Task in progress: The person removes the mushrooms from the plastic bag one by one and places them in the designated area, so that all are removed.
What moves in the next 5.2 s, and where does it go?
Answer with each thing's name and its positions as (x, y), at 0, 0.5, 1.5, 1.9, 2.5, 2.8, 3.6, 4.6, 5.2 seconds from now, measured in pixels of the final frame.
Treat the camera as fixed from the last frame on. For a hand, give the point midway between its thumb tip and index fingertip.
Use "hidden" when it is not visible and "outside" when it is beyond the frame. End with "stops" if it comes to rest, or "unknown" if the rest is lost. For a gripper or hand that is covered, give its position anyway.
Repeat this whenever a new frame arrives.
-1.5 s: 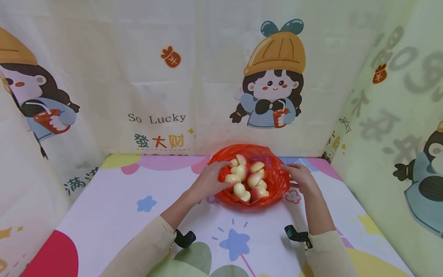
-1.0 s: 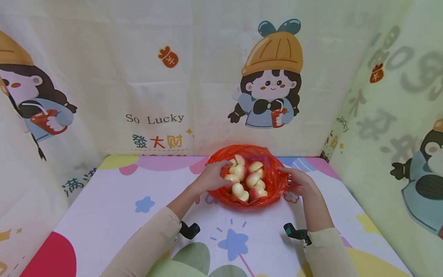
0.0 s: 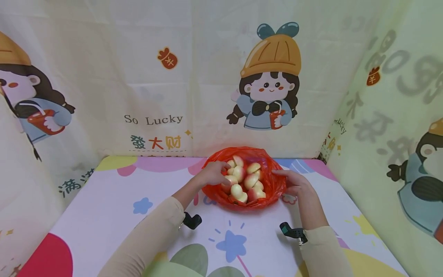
cream toy mushroom with pink-tinted cap: (230, 182) (231, 181) (231, 181) (231, 179) (229, 177) (227, 174) (217, 167) (196, 166) (187, 172)
left hand: (231, 177) (232, 180) (231, 184) (230, 180) (230, 178) (228, 176) (218, 168) (197, 166) (188, 172)

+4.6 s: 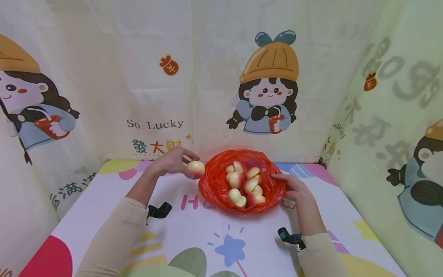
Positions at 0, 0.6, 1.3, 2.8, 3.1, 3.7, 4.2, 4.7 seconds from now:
cream toy mushroom with pink-tinted cap: (195, 169) (186, 175) (184, 184) stops
left hand: (197, 169) (187, 175) (185, 185) (184, 188) (185, 188) (185, 186) (186, 174) (197, 167)

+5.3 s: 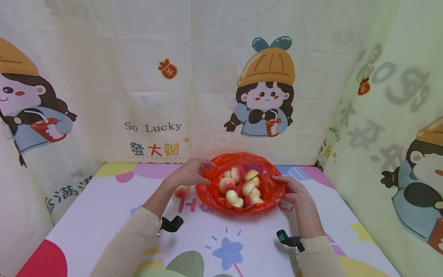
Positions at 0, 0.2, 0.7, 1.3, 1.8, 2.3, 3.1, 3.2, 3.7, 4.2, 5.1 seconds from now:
cream toy mushroom with pink-tinted cap: (227, 185) (227, 185) (227, 184) (228, 184) (229, 183) (230, 183) (230, 182) (230, 182) (227, 180) (222, 179) (203, 178)
left hand: (213, 177) (220, 180) (228, 182) (230, 184) (230, 185) (230, 187) (231, 185) (231, 185) (228, 181) (223, 181) (205, 177)

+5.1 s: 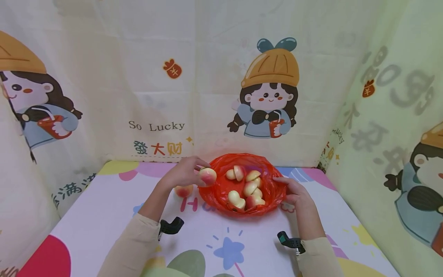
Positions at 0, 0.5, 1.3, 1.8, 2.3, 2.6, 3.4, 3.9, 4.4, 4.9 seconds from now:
cream toy mushroom with pink-tinted cap: (207, 177) (189, 173) (171, 173) (165, 176) (163, 181) (164, 184) (165, 186) stops
left hand: (208, 177) (190, 174) (172, 173) (165, 175) (163, 182) (163, 185) stops

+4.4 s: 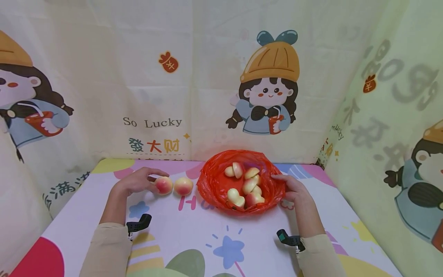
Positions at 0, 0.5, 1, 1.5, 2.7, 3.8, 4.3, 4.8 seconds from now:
cream toy mushroom with pink-tinted cap: (235, 170) (235, 170) (235, 170) (235, 170) (235, 170) (233, 179) stops
left hand: (163, 186) (164, 185) (161, 175) (167, 165) (223, 171) (237, 176) (238, 179) (237, 180)

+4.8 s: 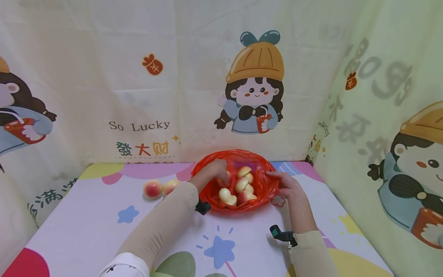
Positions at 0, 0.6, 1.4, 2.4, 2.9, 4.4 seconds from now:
cream toy mushroom with pink-tinted cap: (226, 178) (226, 179) (226, 176) (225, 175) (222, 173) (185, 174)
left hand: (226, 180) (224, 182) (224, 183) (223, 178) (221, 177) (187, 177)

